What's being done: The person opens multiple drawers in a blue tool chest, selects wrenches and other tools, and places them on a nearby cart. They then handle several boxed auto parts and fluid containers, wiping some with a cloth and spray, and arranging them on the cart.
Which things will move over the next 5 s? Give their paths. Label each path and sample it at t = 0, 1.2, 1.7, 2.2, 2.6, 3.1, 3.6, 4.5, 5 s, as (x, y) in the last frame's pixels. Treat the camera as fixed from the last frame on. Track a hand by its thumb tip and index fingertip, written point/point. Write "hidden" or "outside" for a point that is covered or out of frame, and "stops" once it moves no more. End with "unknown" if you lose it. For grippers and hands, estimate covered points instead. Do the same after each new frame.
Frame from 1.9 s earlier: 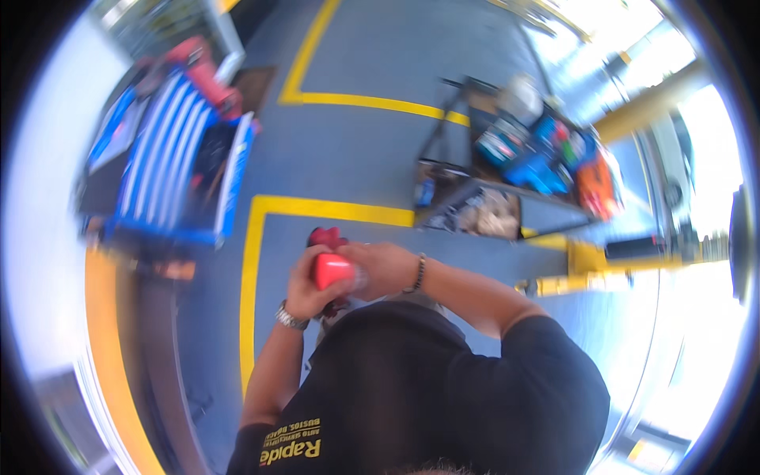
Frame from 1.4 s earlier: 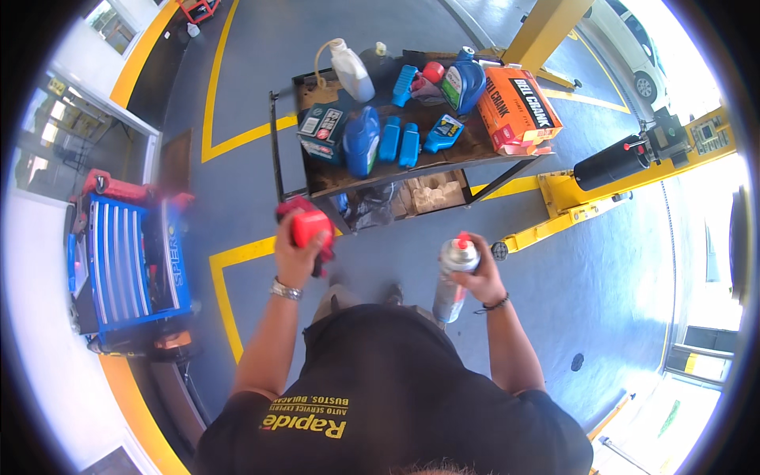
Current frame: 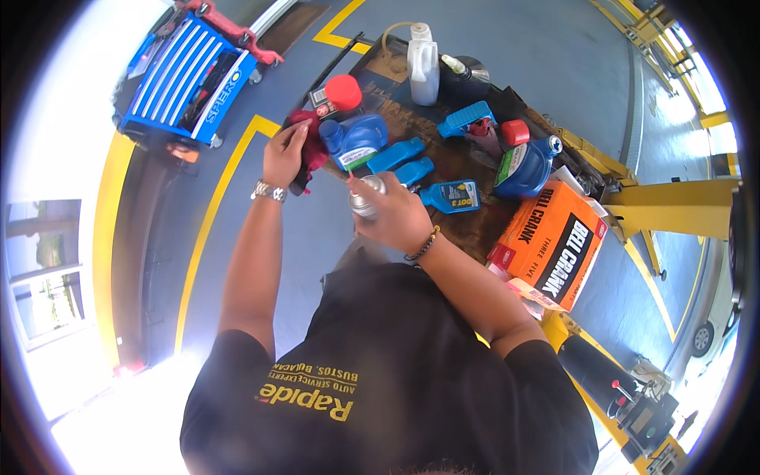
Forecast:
aerosol spray can: (368, 197) (312, 211) (353, 211) (379, 238) (468, 257) (535, 299) (506, 266) (505, 264) (520, 271)
red and black cloth: (309, 142) (322, 128) (318, 130) (319, 115) (323, 176) hidden hidden hidden hidden
blue gear oil jug with cap: (355, 140) (355, 140) (358, 141) (358, 140) (363, 141) (457, 160) (455, 161) (464, 145) (466, 148)
left hand: (303, 128)/(308, 121) (327, 133)/(333, 135) (338, 148)/(331, 133) (353, 142)/(331, 123) (359, 150)/(336, 125) (434, 126)/(463, 134) (473, 145)/(482, 126) (460, 138)/(480, 125) (466, 144)/(479, 122)
right hand: (362, 216)/(353, 182) (348, 231)/(333, 200) (376, 214)/(382, 178) (374, 243)/(365, 213) (420, 250)/(436, 216) (467, 285)/(488, 256) (438, 242)/(455, 210) (435, 235)/(461, 210) (446, 235)/(468, 212)

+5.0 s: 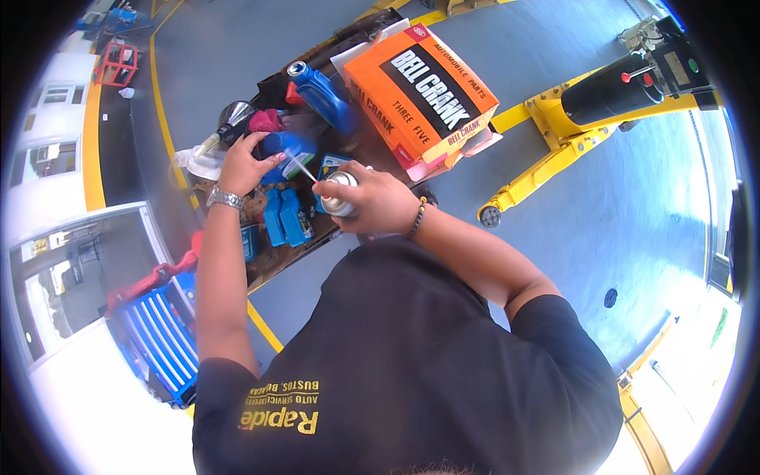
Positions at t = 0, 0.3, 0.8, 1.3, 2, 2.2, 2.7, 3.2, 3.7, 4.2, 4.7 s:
aerosol spray can: (340, 194) (356, 186) (314, 163) (220, 278) stops
red and black cloth: hidden (256, 137) (189, 155) (153, 188) (179, 149) (224, 146) (191, 128) (153, 126) (192, 112) (167, 118) (204, 119)
blue gear oil jug with cap: (286, 156) (283, 158) (247, 154) (259, 166) (240, 116) (254, 89) (250, 72) (241, 122) (264, 106) (290, 91) (236, 25)
left hand: (281, 157)/(267, 135) (274, 167)/(258, 154) (220, 165)/(210, 169) (133, 207)/(127, 179) (184, 160)/(184, 141) (235, 159)/(233, 140) (203, 147)/(192, 118) (164, 160)/(167, 120) (237, 146)/(218, 101) (210, 135)/(170, 101) (235, 132)/(199, 99)
right hand: (342, 217)/(318, 194) (362, 215)/(340, 186) (350, 168)/(354, 128) (273, 206)/(268, 141) (252, 167)/(259, 108) (251, 126)/(261, 87) (242, 118)/(259, 78) (245, 167)/(249, 106) (260, 149)/(240, 104) (250, 144)/(256, 82) (250, 148)/(251, 80)

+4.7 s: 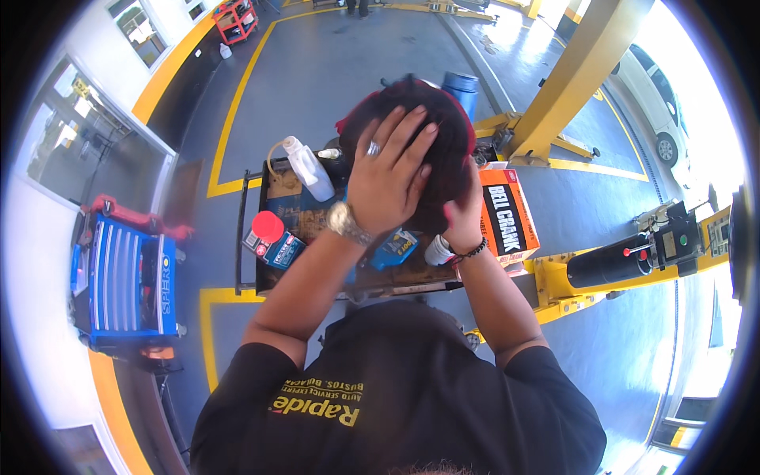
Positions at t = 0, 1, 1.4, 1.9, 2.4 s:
red and black cloth: (413, 142) (390, 133) (393, 148) (398, 82) (403, 95)
blue gear oil jug with cap: (458, 104) (430, 138) (425, 157) (415, 165) (406, 173)
left hand: (420, 168)/(429, 130) (372, 103)/(337, 93) (437, 137)/(411, 83) (461, 151)/(450, 117) (431, 59)/(400, 36)
right hand: (430, 186)/(452, 147) (420, 184)/(443, 137) (408, 197)/(440, 145) (408, 182)/(438, 140) (408, 205)/(439, 166)

